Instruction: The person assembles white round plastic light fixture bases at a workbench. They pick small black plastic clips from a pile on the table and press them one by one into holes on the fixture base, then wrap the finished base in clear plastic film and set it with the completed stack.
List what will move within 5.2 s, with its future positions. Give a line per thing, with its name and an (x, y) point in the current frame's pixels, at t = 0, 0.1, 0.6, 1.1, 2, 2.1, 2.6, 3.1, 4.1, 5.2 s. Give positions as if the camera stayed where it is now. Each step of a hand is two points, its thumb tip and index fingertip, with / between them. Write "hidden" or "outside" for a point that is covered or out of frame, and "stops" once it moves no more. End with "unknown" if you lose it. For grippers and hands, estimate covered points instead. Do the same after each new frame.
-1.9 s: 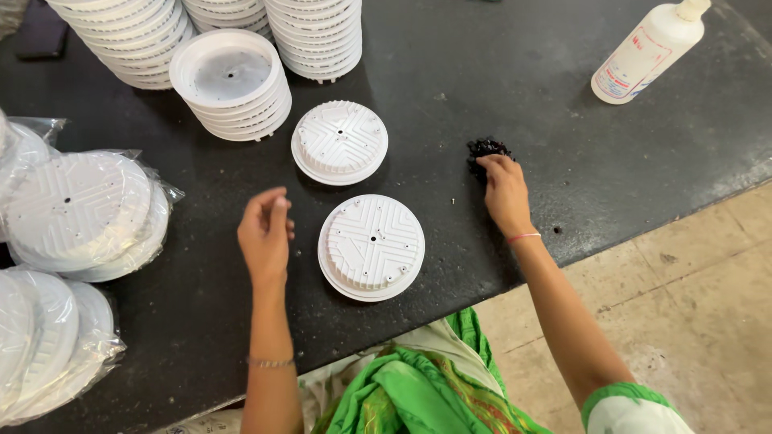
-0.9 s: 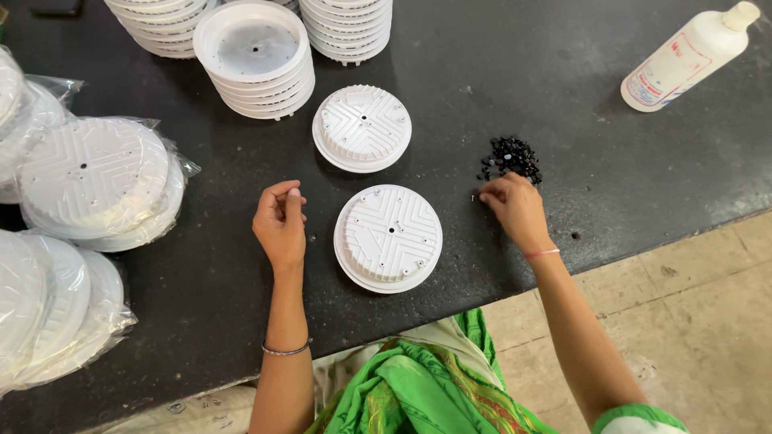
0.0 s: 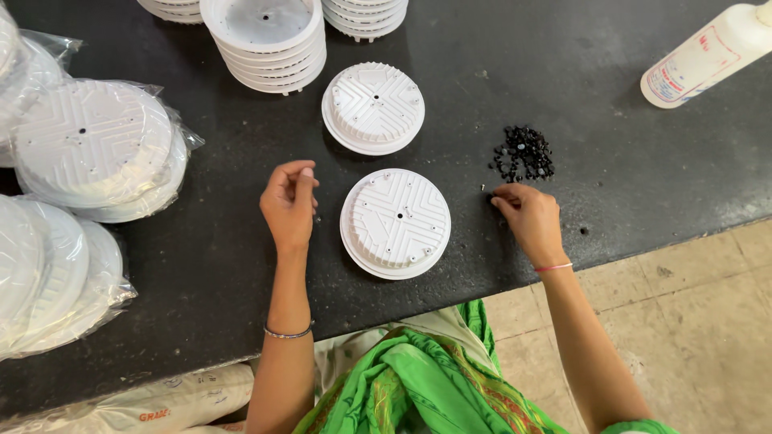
white round plastic fixture base: (398, 221) (398, 221) (398, 221) (385, 217) (379, 217) (378, 217) (374, 215) (370, 214) (418, 226) (330, 50)
small black plastic clip: (493, 198) (491, 197) (411, 204) (359, 220) (344, 223) (344, 223) (342, 219) (366, 221) (406, 226) (225, 71)
left hand: (310, 170)/(313, 165) (321, 176)/(324, 175) (330, 198)/(331, 194) (316, 198)/(318, 194) (301, 201)/(304, 195) (300, 202)/(304, 196) (292, 201)/(294, 191) (285, 193)/(287, 184) (308, 200)/(314, 193) (219, 160)/(235, 166)
right hand: (495, 197)/(498, 189) (491, 198)/(496, 190) (417, 212)/(414, 198) (367, 228)/(363, 216) (353, 215)/(350, 194) (353, 216)/(345, 178) (343, 221)/(327, 165) (343, 208)/(320, 161) (449, 226)/(435, 224) (335, 108)/(333, 86)

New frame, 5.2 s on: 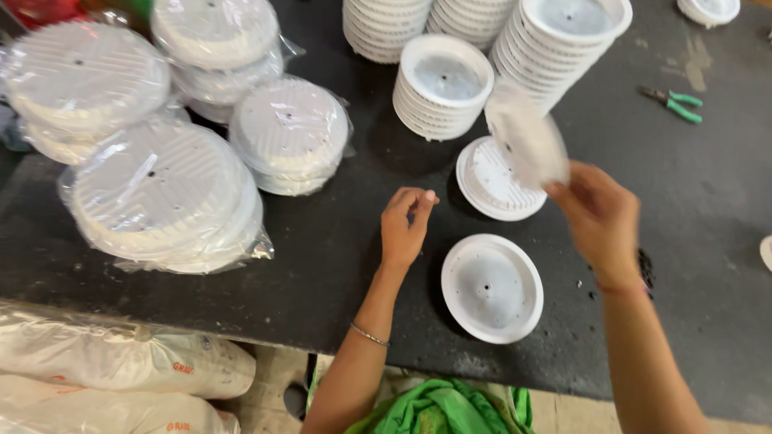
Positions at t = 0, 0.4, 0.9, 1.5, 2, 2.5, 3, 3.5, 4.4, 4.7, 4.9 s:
white round plastic fixture base: (526, 136) (446, 44) (420, 129) (437, 228) (452, 272) (478, 287) (485, 290) (479, 287) (478, 285) stops
small black plastic clip: (474, 133) (442, 46) (416, 133) (436, 227) (452, 269) (479, 284) (488, 287) (482, 285) stops
small metal insert: (579, 283) (579, 283) (579, 283) (579, 283) (579, 283) (579, 283) (583, 294) (574, 292) (519, 260) (503, 245) (498, 243)
left hand: (430, 192)/(432, 200) (411, 172)/(412, 182) (374, 167)/(401, 167) (373, 178)/(408, 173) (437, 237)/(443, 214) (468, 253)/(470, 232) (473, 256)/(475, 235) (470, 255)/(474, 234) (468, 250)/(471, 231) stops
right hand: (553, 189)/(558, 173) (450, 81)/(447, 67) (443, 191)/(434, 177) (492, 249)/(478, 238) (557, 308)/(549, 298) (617, 310)/(620, 304) (594, 298)/(596, 293) (589, 297)/(589, 293) (534, 259)/(531, 250) (509, 249)/(510, 240) (501, 248)/(503, 238)

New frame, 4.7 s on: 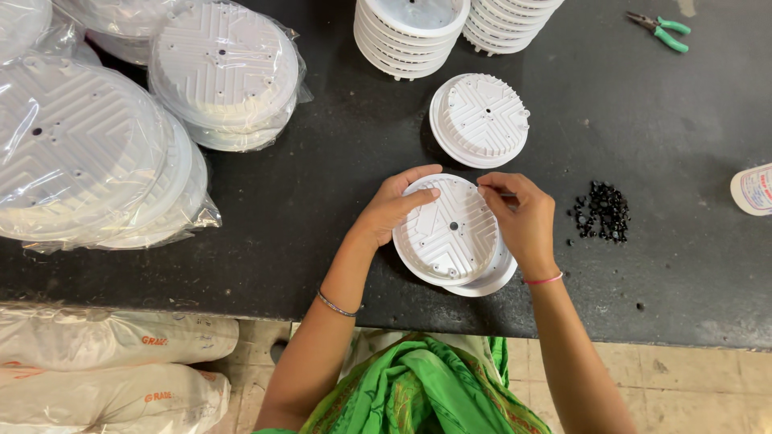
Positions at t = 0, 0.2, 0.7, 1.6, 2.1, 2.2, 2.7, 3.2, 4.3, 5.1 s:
white round plastic fixture base: (449, 228) (447, 228) (444, 229) (442, 236) (444, 239) (444, 240) (445, 242) stops
small black plastic clip: (454, 225) (452, 225) (450, 228) (447, 232) (448, 236) (448, 237) stops
small metal insert: (479, 187) (474, 185) (472, 187) (467, 195) (466, 195) (466, 197) (468, 199) (464, 202) (457, 194) hidden
left hand: (438, 192)/(441, 170) (436, 191)/(440, 169) (434, 194)/(439, 170) (432, 199)/(437, 177) (433, 202)/(439, 181) (435, 204)/(439, 182) (434, 206)/(439, 184) stops
right hand: (484, 189)/(485, 179) (476, 188)/(478, 177) (472, 191)/(473, 180) (471, 199)/(468, 191) (476, 204)/(476, 191) (480, 208)/(476, 195) (482, 208)/(481, 196) (479, 213)/(478, 202) (468, 210)/(468, 198) (459, 210)/(460, 199)

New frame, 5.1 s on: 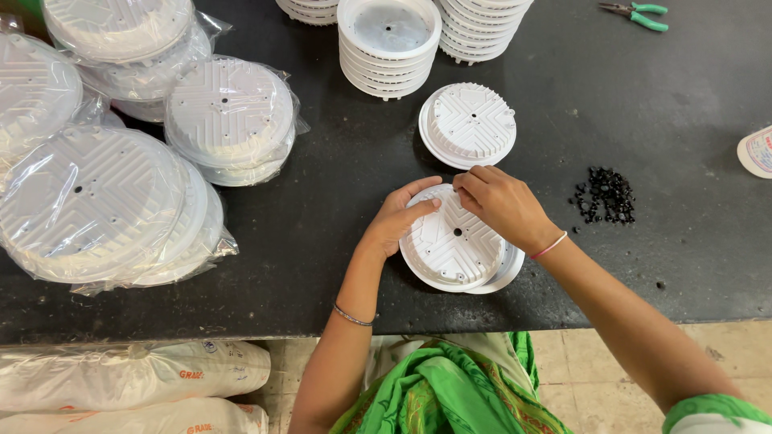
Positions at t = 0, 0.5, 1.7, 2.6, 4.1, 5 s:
right hand: (460, 195)/(460, 185) (462, 198)/(458, 189) (460, 200)/(457, 189) (448, 286)/(445, 272) (453, 288)/(442, 279) (468, 286)/(464, 275)

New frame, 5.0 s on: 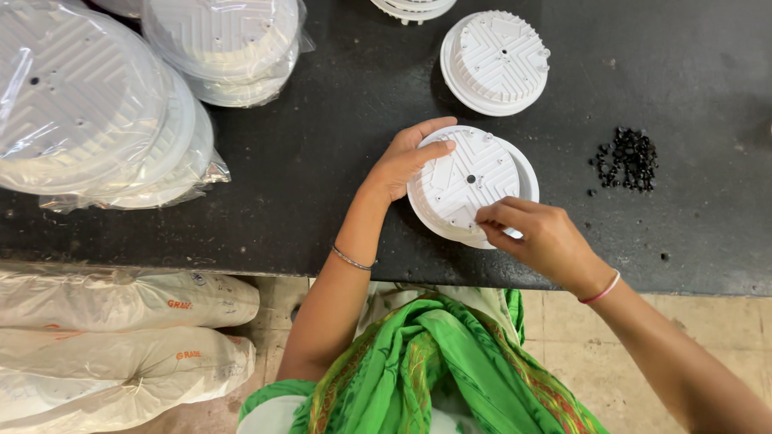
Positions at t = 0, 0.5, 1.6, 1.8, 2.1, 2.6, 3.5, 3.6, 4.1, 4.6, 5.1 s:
white round plastic fixture base: (466, 182) (467, 184) (471, 180) (473, 176) (510, 133) (662, 165) (739, 183) (741, 184) (744, 186) (738, 191) (567, 143)
small black plastic clip: (470, 178) (472, 180) (476, 177) (477, 174) (521, 149) hidden hidden hidden hidden hidden (576, 152)
small metal insert: (476, 223) hidden (494, 220) (503, 215) hidden hidden hidden hidden hidden hidden hidden
left hand: (453, 142)/(456, 121) (453, 144)/(456, 124) (458, 141)/(461, 120) (456, 139)/(460, 117) (496, 132)/(482, 74) (632, 192)/(686, 134) (706, 211)/(747, 165) (706, 213)/(751, 165) (701, 218)/(760, 174) (705, 216)/(756, 160) (556, 130)/(515, 73)
right hand: (484, 231)/(481, 220) (479, 237)/(478, 226) (505, 226)/(498, 211) (512, 223)/(511, 213) (545, 214)/(514, 204) (561, 201)/(531, 189) (578, 205)/(580, 193) (580, 206)/(582, 196) (572, 208)/(579, 192) (583, 202)/(586, 194) (632, 214)/(631, 207)

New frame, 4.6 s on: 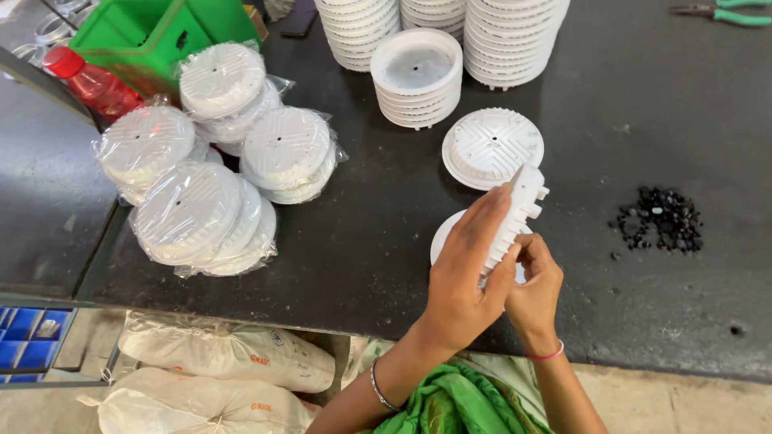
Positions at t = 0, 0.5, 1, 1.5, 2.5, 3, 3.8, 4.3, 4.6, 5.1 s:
white round plastic fixture base: (513, 223) (426, 198) (420, 209) (422, 206) (419, 203) (410, 197) (422, 43) (426, 54) (422, 67) (422, 67)
small black plastic clip: hidden (437, 204) (415, 208) (416, 199) (428, 199) (422, 199) (420, 50) (425, 58) (422, 65) (422, 65)
left hand: (508, 248)/(499, 196) (402, 190)/(377, 153) (369, 195)/(371, 173) (374, 198)/(384, 182) (380, 196)/(383, 179) (378, 199)/(379, 176) (414, 84)/(440, 59) (421, 94)/(448, 61) (450, 164)/(456, 136) (459, 294)/(465, 286)
right hand: (499, 250)/(503, 243) (586, 264)/(587, 256) (599, 271)/(598, 267) (596, 268)/(595, 267) (592, 270)/(591, 269) (590, 267)/(589, 266) (586, 263)/(586, 259) (588, 262)/(589, 260) (586, 268)/(586, 264) (582, 269)/(582, 265)

